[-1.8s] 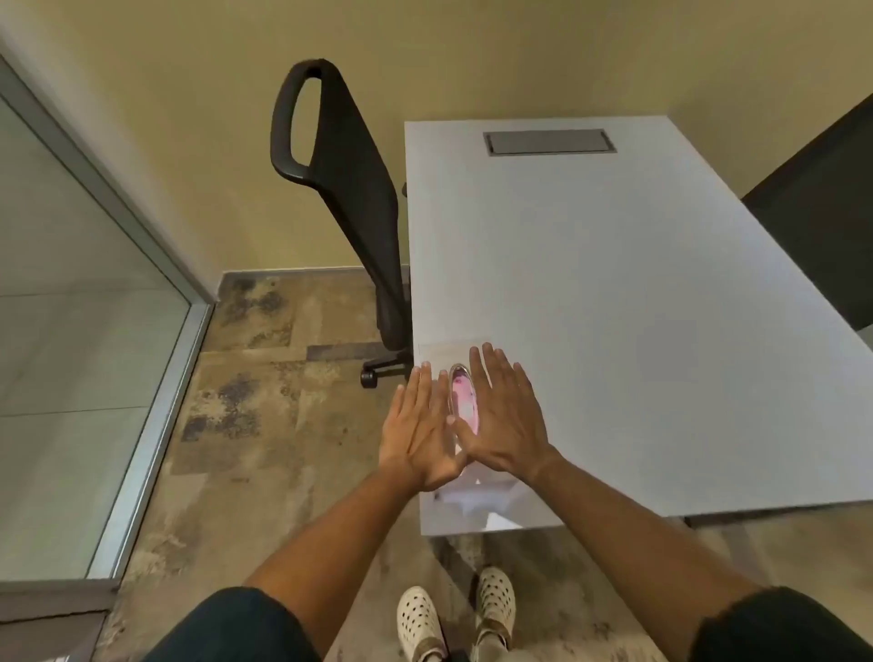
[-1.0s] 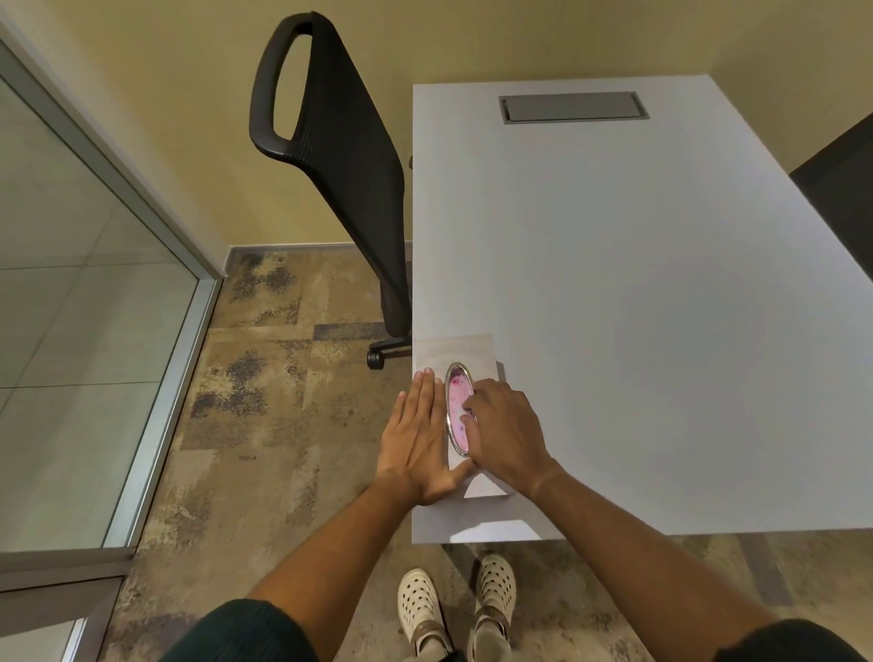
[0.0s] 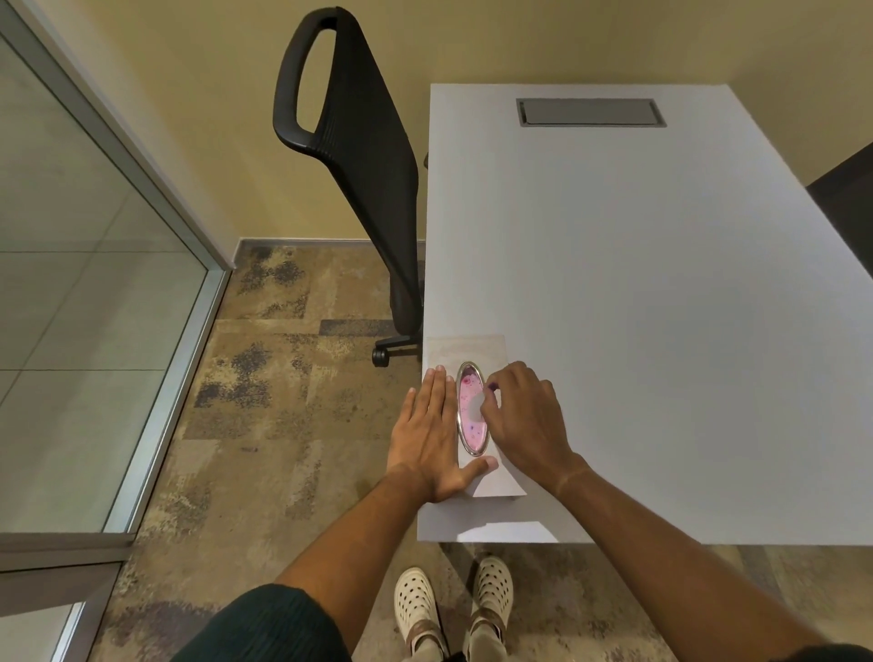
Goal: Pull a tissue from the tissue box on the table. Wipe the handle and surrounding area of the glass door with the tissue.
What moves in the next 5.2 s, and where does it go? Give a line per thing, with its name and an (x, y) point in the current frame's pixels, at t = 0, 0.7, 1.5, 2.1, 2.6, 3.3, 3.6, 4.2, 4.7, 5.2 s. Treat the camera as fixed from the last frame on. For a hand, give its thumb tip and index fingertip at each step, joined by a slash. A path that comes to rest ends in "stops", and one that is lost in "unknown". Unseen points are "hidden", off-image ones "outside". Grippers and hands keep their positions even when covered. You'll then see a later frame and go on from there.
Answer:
white paper tissue: (476, 404) (505, 365) (503, 324) (495, 358) (481, 332) (354, 367) (163, 461) outside outside hidden
left hand: (499, 453)/(453, 376) (499, 455)/(453, 375) (488, 460)/(441, 379) (475, 467)/(417, 386) (472, 441)/(406, 362) (377, 476)/(283, 403) (225, 544)/(87, 487) outside unknown
right hand: (483, 389)/(493, 383) (526, 324)/(530, 322) (529, 275)/(525, 272) (522, 309)/(503, 325) (485, 325)/(479, 332) (370, 388)/(347, 356) (205, 455)/(161, 451) outside outside unknown

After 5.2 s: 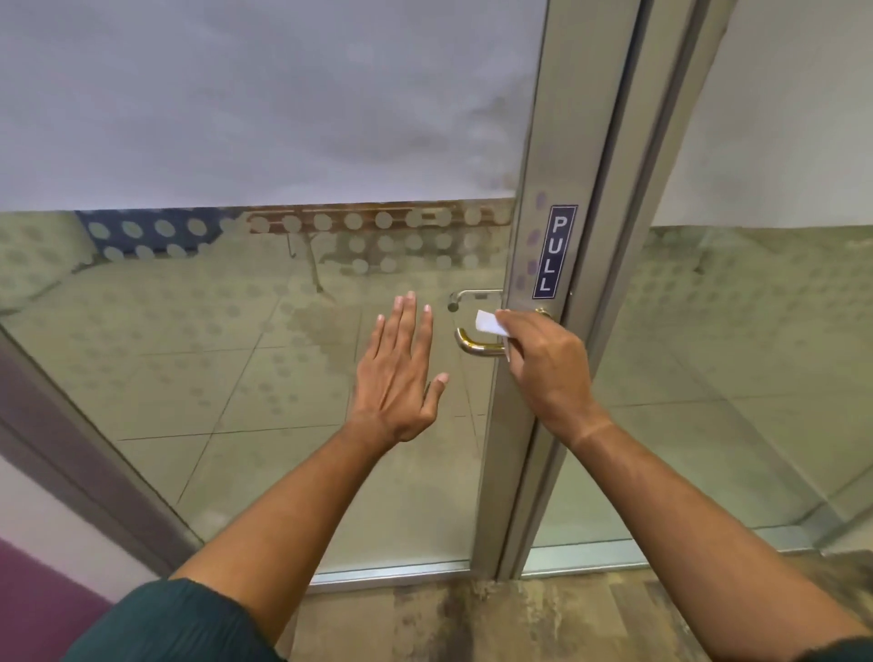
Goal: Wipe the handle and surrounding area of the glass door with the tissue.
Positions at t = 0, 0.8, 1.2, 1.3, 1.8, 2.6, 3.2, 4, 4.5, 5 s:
white paper tissue: (491, 324) (453, 339) (469, 339) (474, 340) (522, 337) (539, 346) (561, 353) (536, 308) (540, 307) (553, 317)
left hand: (445, 369)/(420, 304) (438, 299)/(431, 249) (448, 282)/(436, 235) (450, 282)/(436, 235) (450, 284)/(437, 237) (450, 284)/(437, 236) (457, 271)/(443, 222) stops
right hand: (516, 342)/(501, 319) (438, 343)/(455, 346) (465, 373)/(461, 337) (468, 369)/(460, 335) (538, 364)/(513, 336) (548, 354)/(540, 329) (580, 358)/(571, 335) (529, 322)/(531, 309) (535, 327)/(537, 310) (549, 325)/(555, 311)

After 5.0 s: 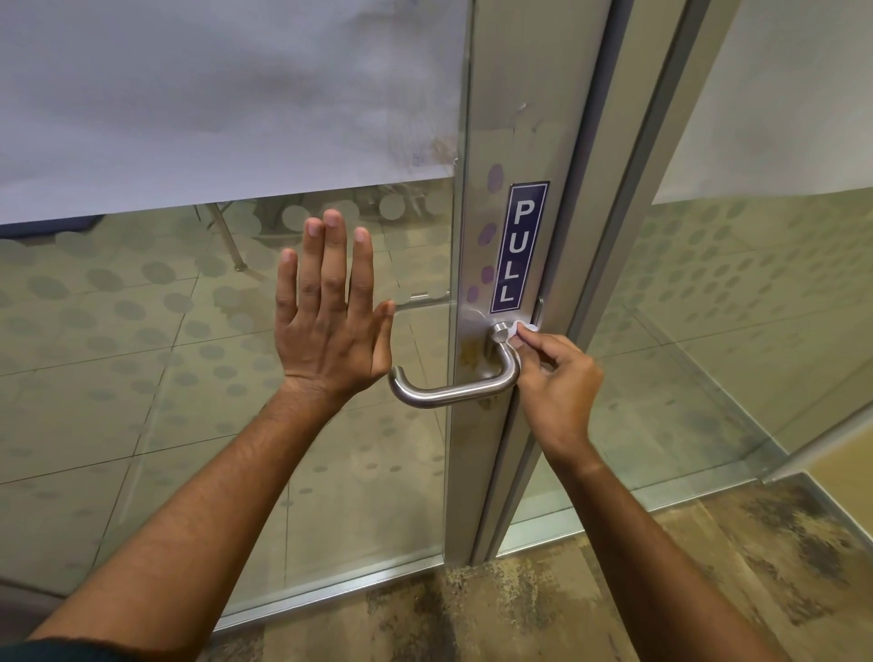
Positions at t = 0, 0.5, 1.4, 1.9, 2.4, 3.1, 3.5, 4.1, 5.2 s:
white paper tissue: (518, 332) (524, 358) (502, 394) (479, 370) (480, 360) (478, 356) (526, 386) (500, 346) (508, 338)
right hand: (515, 342)/(521, 322) (510, 369)/(522, 344) (500, 389)/(519, 356) (483, 401)/(489, 360) (476, 416)/(475, 375) (457, 409)/(484, 354) (509, 413)/(526, 372) (492, 346)/(495, 331) (491, 353)/(491, 344)

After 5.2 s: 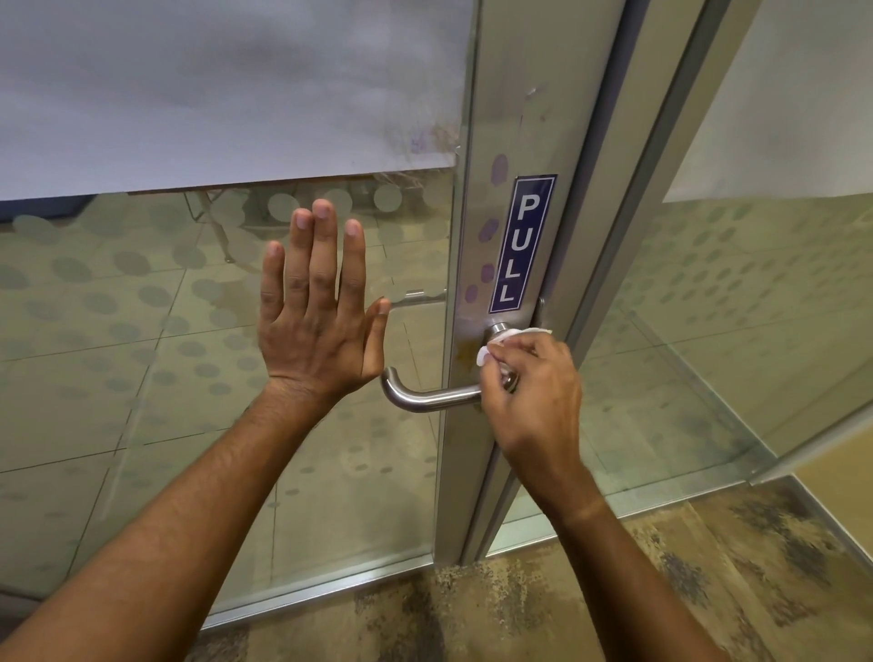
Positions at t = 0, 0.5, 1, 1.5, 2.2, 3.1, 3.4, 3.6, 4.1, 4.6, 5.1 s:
white paper tissue: (507, 340) (506, 344) (501, 350) (529, 384) (514, 385) (515, 382) (532, 414) (478, 381) (452, 359) (449, 350) (443, 370)
right hand: (489, 355)/(489, 346) (487, 367)/(484, 363) (490, 365)/(488, 347) (544, 375)/(539, 366) (506, 410)/(502, 383) (511, 400)/(506, 380) (534, 419)/(541, 395) (489, 416)/(484, 397) (443, 386)/(455, 353) (434, 392)/(460, 337) (435, 408)/(462, 353)

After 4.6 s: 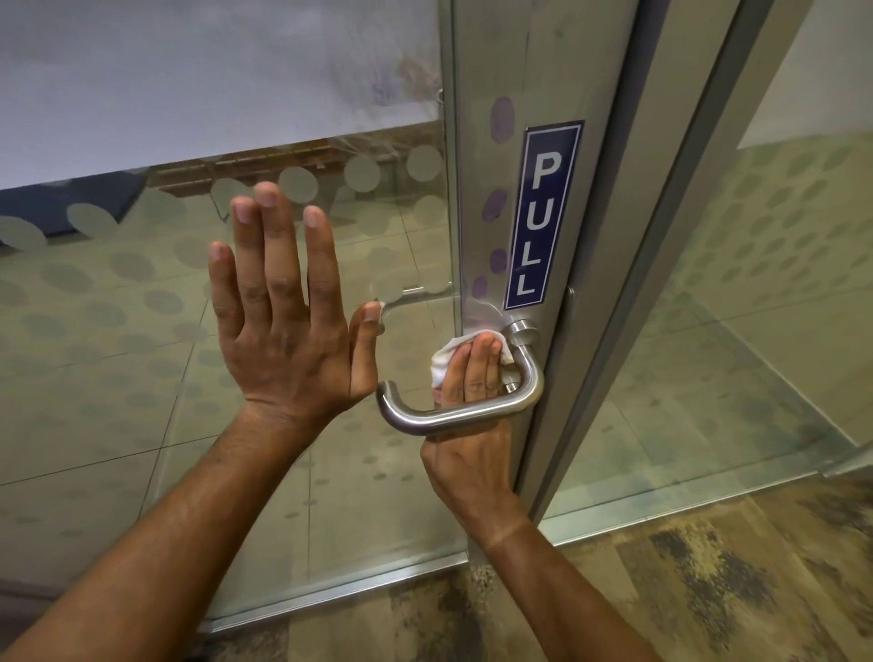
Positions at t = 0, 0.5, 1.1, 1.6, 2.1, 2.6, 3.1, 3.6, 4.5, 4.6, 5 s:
white paper tissue: (461, 354) (455, 377) (451, 357) (450, 356) (449, 365) (449, 362) (454, 379) (481, 380) (527, 408) (524, 402) (541, 345)
right hand: (447, 402)/(471, 339) (449, 419)/(475, 358) (440, 405)/(475, 337) (407, 395)/(478, 337) (414, 390)/(482, 340) (418, 391)/(488, 337) (447, 418)/(480, 364) (482, 419)/(488, 380) (527, 421)/(516, 396) (524, 420)/(514, 392) (529, 396)/(553, 348)

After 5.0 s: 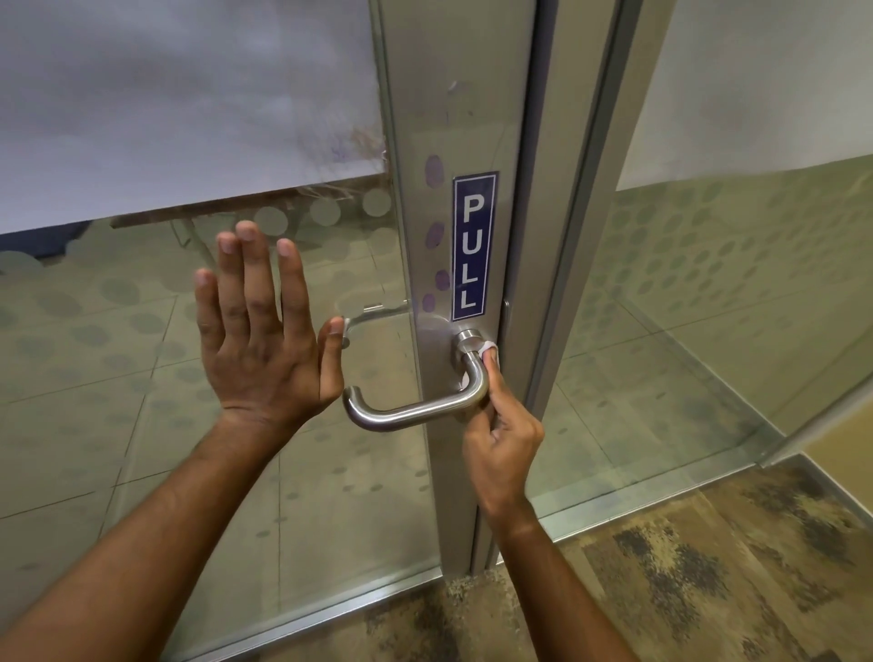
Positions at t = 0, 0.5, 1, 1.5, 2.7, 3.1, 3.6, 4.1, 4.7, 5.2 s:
white paper tissue: (487, 351) (449, 377) (475, 369) (466, 260) (450, 172) (441, 183) (434, 200) (436, 234) (450, 210) (446, 273)
left hand: (330, 302)/(264, 230) (328, 305)/(267, 229) (330, 306)/(271, 229) (324, 266)/(237, 164) (323, 249)/(229, 137) stops
right hand: (479, 396)/(497, 353) (442, 394)/(454, 368) (479, 375)/(485, 358) (495, 277)/(486, 225) (448, 226)/(440, 148) (377, 270)/(433, 166) (387, 274)/(425, 178) (397, 301)/(432, 203) (412, 285)/(440, 181) (428, 355)/(431, 260)

